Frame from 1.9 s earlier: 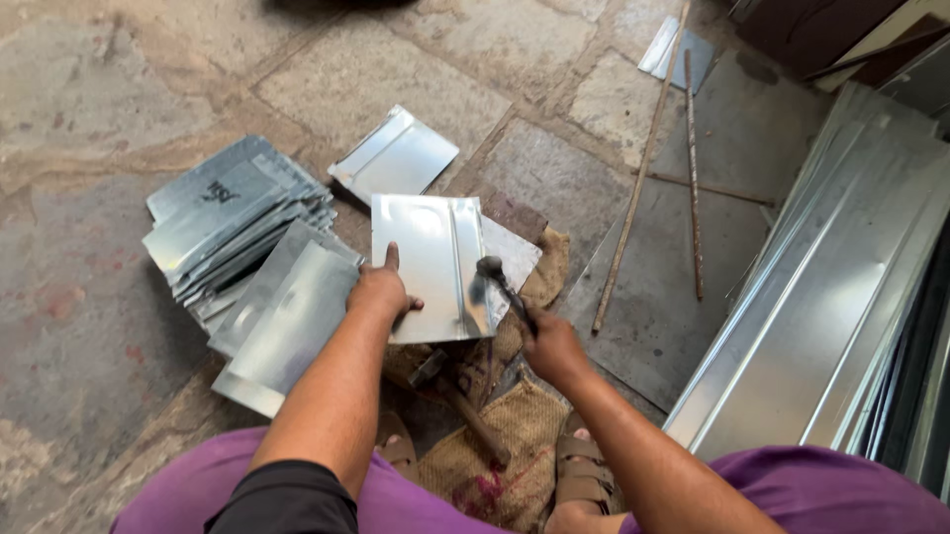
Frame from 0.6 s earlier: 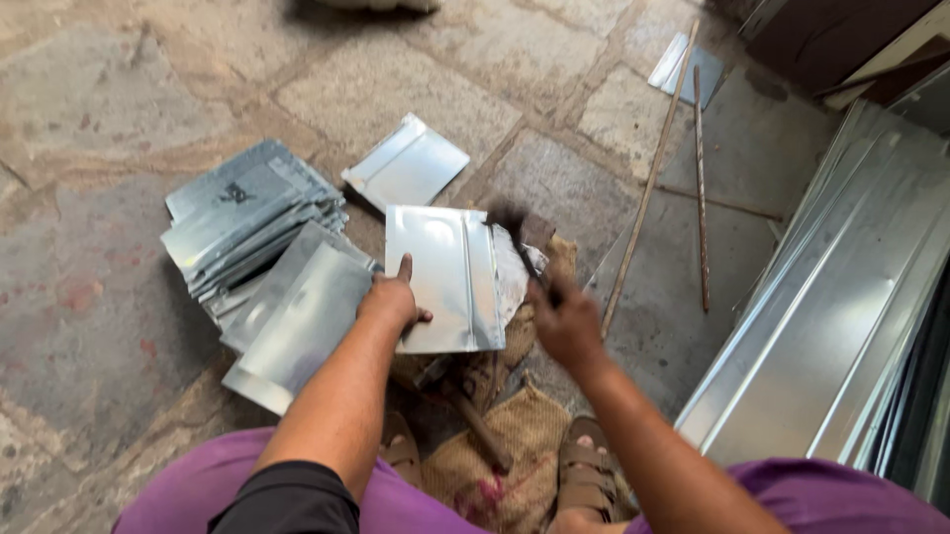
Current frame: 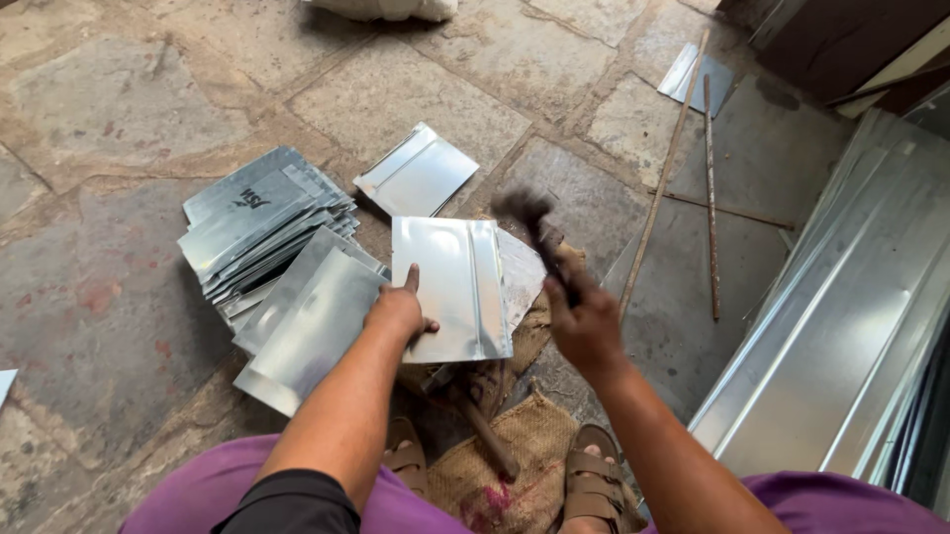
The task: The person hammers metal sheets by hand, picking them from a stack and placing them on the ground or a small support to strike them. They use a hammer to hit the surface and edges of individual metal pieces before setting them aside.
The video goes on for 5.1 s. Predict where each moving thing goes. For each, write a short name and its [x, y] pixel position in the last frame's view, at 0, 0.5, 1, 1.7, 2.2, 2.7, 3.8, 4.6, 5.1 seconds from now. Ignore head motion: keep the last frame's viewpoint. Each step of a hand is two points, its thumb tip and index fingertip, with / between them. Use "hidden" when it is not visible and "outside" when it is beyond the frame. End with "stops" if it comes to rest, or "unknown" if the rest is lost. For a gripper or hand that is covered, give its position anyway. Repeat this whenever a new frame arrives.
ball-peen hammer: [545, 245] [530, 268] [525, 289] [548, 235] [531, 269] [524, 287] [545, 264] [530, 260] [532, 274]
seamed metal sheet: [450, 289] [452, 293] [453, 297] [455, 300] [455, 300] [454, 306] stops
left hand: [439, 331]/[412, 260] [440, 335]/[415, 266] [440, 340]/[417, 269] [440, 343]/[418, 273] [442, 345]/[417, 274] [438, 349]/[420, 278] [434, 351]/[418, 279] [431, 353]/[422, 280] [432, 356]/[427, 282]
right hand: [554, 286]/[556, 266] [543, 302]/[549, 275] [535, 310]/[543, 286] [557, 274]/[556, 257] [545, 297]/[549, 275] [535, 309]/[539, 294] [546, 287]/[548, 267] [547, 293]/[549, 287] [539, 307]/[543, 294]

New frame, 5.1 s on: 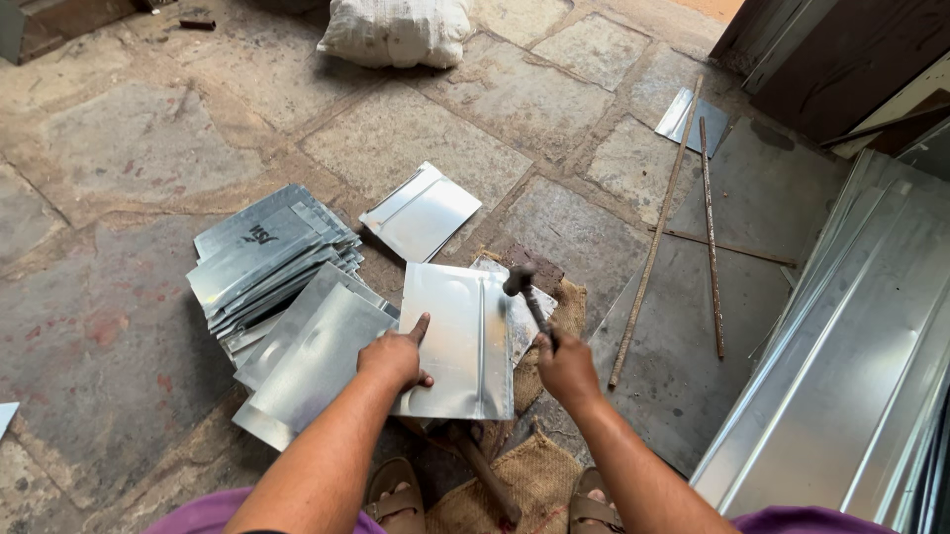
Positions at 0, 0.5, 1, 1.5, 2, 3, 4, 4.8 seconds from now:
ball-peen hammer: [533, 306] [544, 292] [554, 272] [552, 274] [608, 258] [737, 264] [621, 287] [632, 281]
seamed metal sheet: [456, 341] [455, 342] [456, 343] [456, 344] [457, 322] [468, 301] [456, 301] [459, 298]
left hand: [432, 386]/[428, 311] [429, 387]/[427, 313] [431, 389]/[429, 313] [430, 390]/[427, 313] [432, 307]/[417, 311] [396, 304]/[420, 284] [448, 345]/[384, 302] [449, 338]/[391, 306]
right hand: [539, 339]/[544, 326] [547, 318]/[548, 298] [549, 306]/[546, 300] [549, 311]/[550, 297] [584, 290]/[589, 304] [690, 276]/[683, 294] [590, 316]/[601, 306] [590, 317]/[596, 319]

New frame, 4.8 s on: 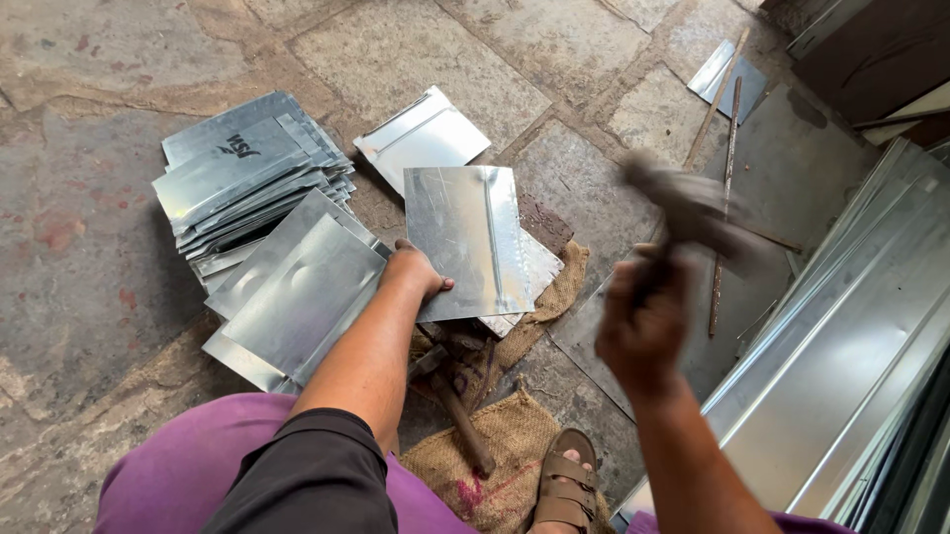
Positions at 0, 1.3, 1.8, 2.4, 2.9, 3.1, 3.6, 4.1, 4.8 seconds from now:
ball-peen hammer: [671, 245] [695, 333] [697, 272] [725, 294] [685, 245] [581, 291] [671, 312] [702, 261] [641, 294]
seamed metal sheet: [466, 243] [471, 258] [474, 263] [473, 268] [475, 271] [476, 271] [476, 277] [473, 281] [471, 284]
left hand: [451, 284]/[392, 244] [454, 300]/[401, 252] [455, 306]/[401, 250] [453, 311]/[404, 255] [451, 313]/[406, 260] [454, 313]/[404, 265] [457, 319]/[404, 261] [452, 322]/[398, 264] [449, 326]/[398, 272]
right hand: [618, 279]/[623, 282] [629, 301]/[627, 309] [630, 282]/[635, 282] [642, 284]/[649, 284] [621, 271]/[625, 268] [555, 301]/[557, 304] [607, 290]/[616, 294] [627, 263]/[639, 265] [581, 273]/[584, 283]

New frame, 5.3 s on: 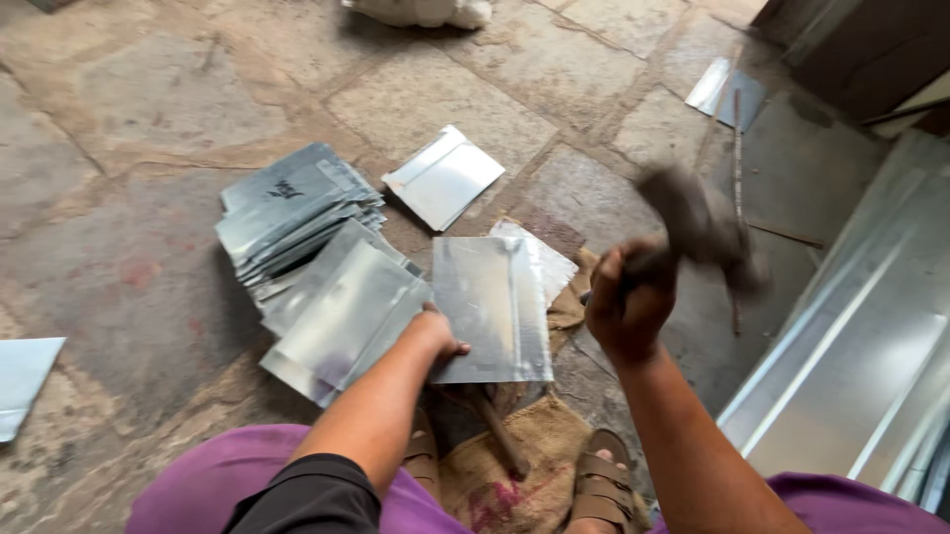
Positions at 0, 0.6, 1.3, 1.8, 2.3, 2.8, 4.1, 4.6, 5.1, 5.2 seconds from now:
ball-peen hammer: [675, 249] [668, 263] [570, 268] [626, 257] [563, 244] [545, 252] [636, 268] [691, 236] [744, 234] [784, 254]
seamed metal sheet: [488, 309] [488, 314] [486, 317] [489, 320] [489, 325] [486, 325] [513, 230] [488, 283] [478, 285] [470, 275]
left hand: [467, 350]/[419, 299] [468, 356]/[418, 301] [464, 362]/[417, 304] [468, 360]/[414, 303] [467, 367]/[415, 310] [462, 367]/[411, 319] [492, 221]/[484, 213] [432, 247]/[428, 225] [457, 301]/[402, 243] [457, 292]/[407, 235]
right hand: [611, 259]/[610, 259] [606, 260]/[608, 267] [561, 289]/[563, 284] [582, 259]/[584, 257] [552, 276]/[558, 263] [549, 287]/[556, 271] [618, 285]/[618, 286] [660, 251]/[661, 266] [675, 267]/[675, 258] [699, 280]/[699, 267]

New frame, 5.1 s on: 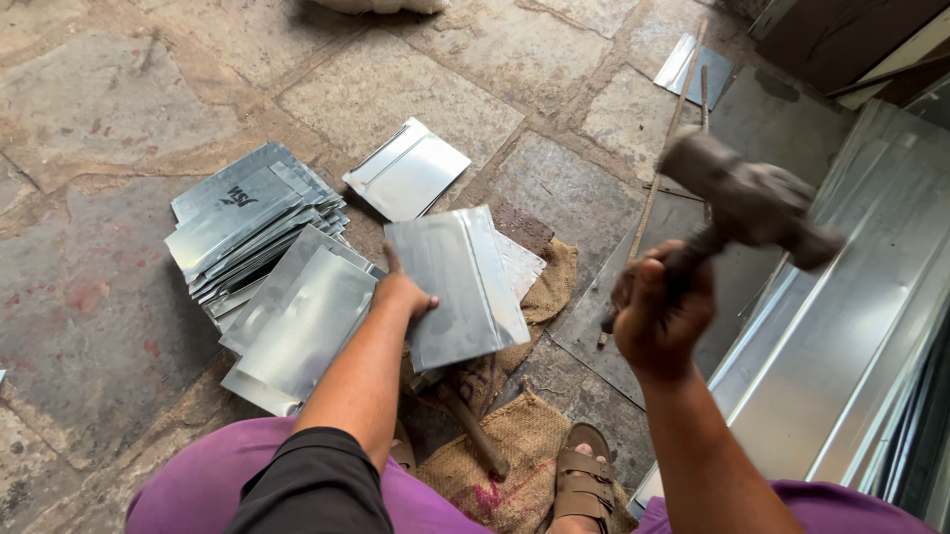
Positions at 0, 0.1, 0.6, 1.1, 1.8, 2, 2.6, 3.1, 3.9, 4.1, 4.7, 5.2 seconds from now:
ball-peen hammer: [715, 234] [757, 256] [511, 306] [505, 313] [530, 271] [588, 280] [591, 297] [602, 272] [507, 297] [546, 235] [568, 223] [542, 233]
seamed metal sheet: [454, 286] [446, 276] [436, 272] [441, 272] [453, 279] [456, 280] [459, 282] [461, 287] [460, 290] [461, 291] [464, 296] [462, 300]
left hand: [433, 304]/[373, 246] [433, 295]/[378, 238] [442, 303]/[386, 237] [445, 306]/[394, 238] [447, 314]/[407, 243] [449, 315]/[409, 245] [451, 317]/[413, 245] [455, 321]/[416, 248] [454, 326]/[417, 252] [454, 327]/[417, 255] [455, 333]/[417, 257] [452, 336]/[417, 258]
right hand: [647, 271]/[647, 261] [671, 285]/[671, 270] [530, 340]/[535, 336] [520, 342]/[529, 339] [537, 309]/[540, 311] [556, 304]/[564, 295] [554, 309]/[560, 307] [564, 295]/[571, 290] [523, 329]/[528, 325] [539, 280]/[546, 282] [551, 268]/[557, 267] [543, 274]/[545, 276]

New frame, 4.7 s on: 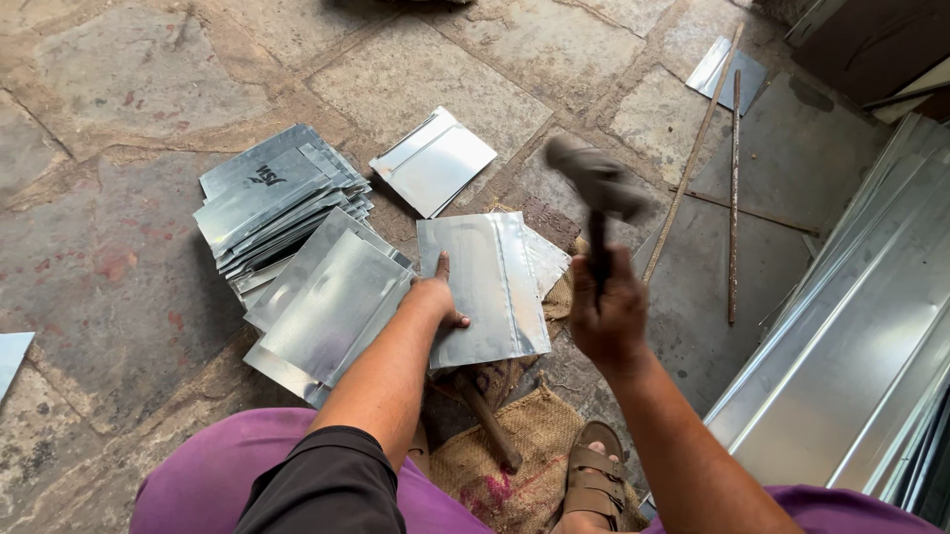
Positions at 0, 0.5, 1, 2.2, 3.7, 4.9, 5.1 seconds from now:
ball-peen hammer: [598, 223] [569, 231] [537, 255] [557, 219] [527, 245] [524, 277] [512, 265]
seamed metal sheet: [481, 289] [479, 294] [479, 295] [479, 306] [480, 312] [334, 228] outside
left hand: [471, 326]/[436, 249] [468, 329]/[436, 249] [467, 332]/[437, 256] [464, 344]/[436, 263] [463, 355]/[442, 271] [238, 184]/[256, 191] outside
right hand: [579, 266]/[584, 266] [568, 272]/[569, 274] [546, 293]/[547, 301] [555, 264]/[556, 266] [535, 276]/[541, 266] [512, 298]/[522, 280] [505, 295]/[527, 261]

